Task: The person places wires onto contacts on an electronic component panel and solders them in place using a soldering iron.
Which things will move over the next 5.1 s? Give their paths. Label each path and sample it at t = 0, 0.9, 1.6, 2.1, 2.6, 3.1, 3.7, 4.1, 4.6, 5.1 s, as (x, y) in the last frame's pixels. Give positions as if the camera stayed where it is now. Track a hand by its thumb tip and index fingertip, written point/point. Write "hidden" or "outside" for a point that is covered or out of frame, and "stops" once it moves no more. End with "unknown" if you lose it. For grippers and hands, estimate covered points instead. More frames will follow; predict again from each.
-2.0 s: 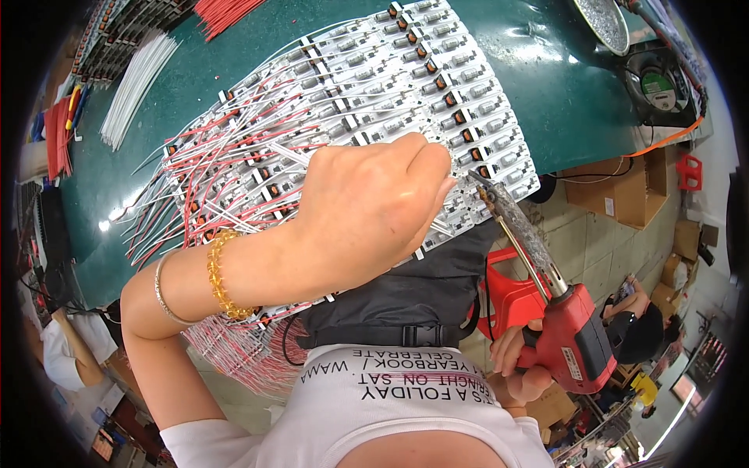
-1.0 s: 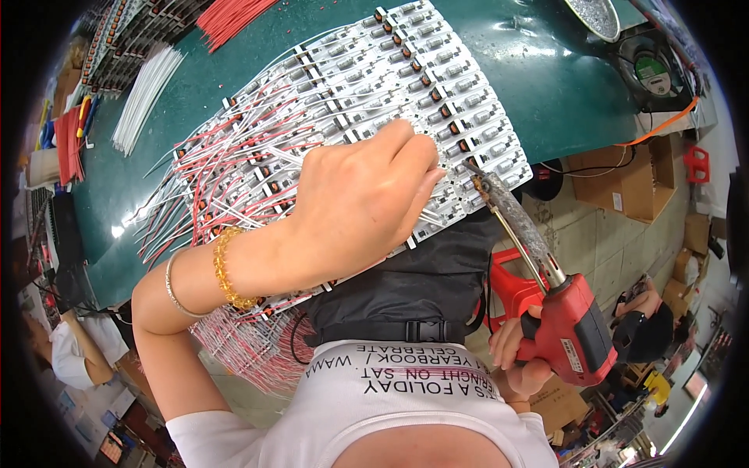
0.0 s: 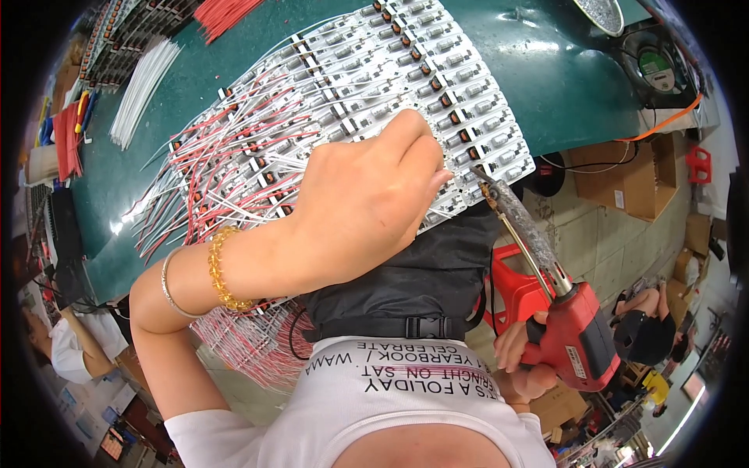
red soldering gun: (573, 328) (575, 328) (588, 324) (576, 342) (570, 338) (566, 340) (598, 319) (608, 257) (613, 241) (609, 226)
single white wire: (425, 217) (436, 219) (451, 191) (447, 200) (446, 202) (446, 204) (387, 212) hidden hidden hidden
left hand: (430, 176)/(422, 172) (429, 182)/(423, 177) (417, 190)/(422, 188) (437, 203)/(428, 210) (432, 212)/(423, 214) (432, 211)/(423, 213) (336, 207)/(323, 202) (156, 79)/(153, 84) outside outside
right hand: (552, 396)/(540, 303) (550, 386)/(539, 300) (565, 381)/(549, 299) (562, 399)/(551, 314) (557, 402)/(547, 313) (554, 407)/(546, 313) (570, 391)/(560, 291) (597, 319)/(576, 237) (593, 296)/(576, 225) (592, 271)/(572, 213)

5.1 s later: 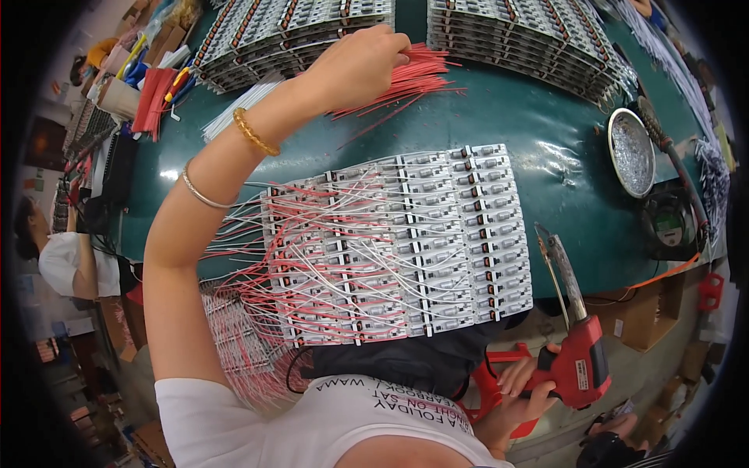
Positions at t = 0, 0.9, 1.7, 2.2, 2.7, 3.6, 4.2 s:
red soldering gun: (579, 355) (601, 349) (621, 337) (555, 285) (558, 291) (554, 293) (557, 308)
small bunch of red wires: (392, 80) (386, 74) (385, 171) (391, 179) stops
left hand: (403, 60)/(400, 56) (406, 102)/(396, 96) (425, 165)/(415, 163) (429, 167)/(418, 164) (428, 167)/(419, 163) (431, 165)/(420, 163) (428, 176)/(422, 171)
right hand: (554, 385)/(554, 340) (580, 378)/(583, 328) (558, 418)/(586, 304) (524, 342)/(523, 293) (519, 345)/(528, 292) (514, 347)/(525, 290) (519, 364)/(524, 305)

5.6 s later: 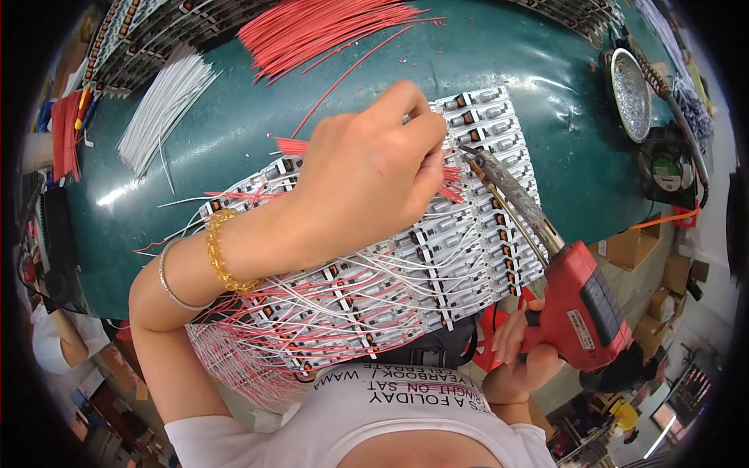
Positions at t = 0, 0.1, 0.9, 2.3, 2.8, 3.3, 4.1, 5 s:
red soldering gun: (579, 295) (575, 293) (575, 292) (584, 279) (598, 302) (584, 314) (574, 315) (587, 323)
small bunch of red wires: (371, 164) (372, 163) (370, 157) (386, 148) (381, 156) (379, 163) (380, 167) (392, 180)
left hand: (427, 153)/(421, 150) (428, 153)/(421, 150) (426, 150)/(419, 148) (440, 159)/(427, 152) (440, 152)/(421, 141) (434, 157)/(410, 156) (435, 158)/(413, 160) (447, 175)/(423, 171)
right hand: (545, 360)/(531, 291) (545, 355)/(527, 291) (542, 356)/(533, 282) (565, 332)/(548, 270) (576, 355)/(560, 288) (560, 378)/(541, 292) (541, 376)/(536, 301) (561, 379)/(546, 304)

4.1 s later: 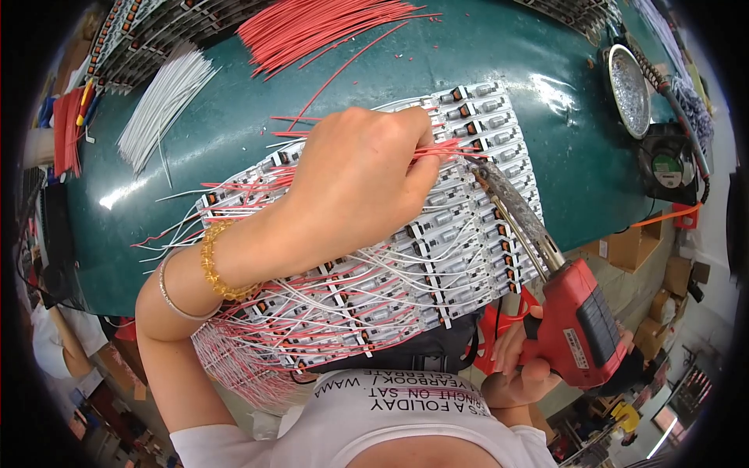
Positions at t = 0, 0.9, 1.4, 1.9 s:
red soldering gun: (575, 312) (589, 321) (575, 318) (577, 324)
small bunch of red wires: (374, 161) (386, 173) stops
left hand: (429, 152)/(408, 154) (442, 168)/(417, 165) (434, 177)/(414, 175) (438, 178)/(415, 176)
right hand: (541, 376)/(536, 299) (562, 379)/(546, 302) (547, 380)/(532, 311) (546, 384)/(538, 303)

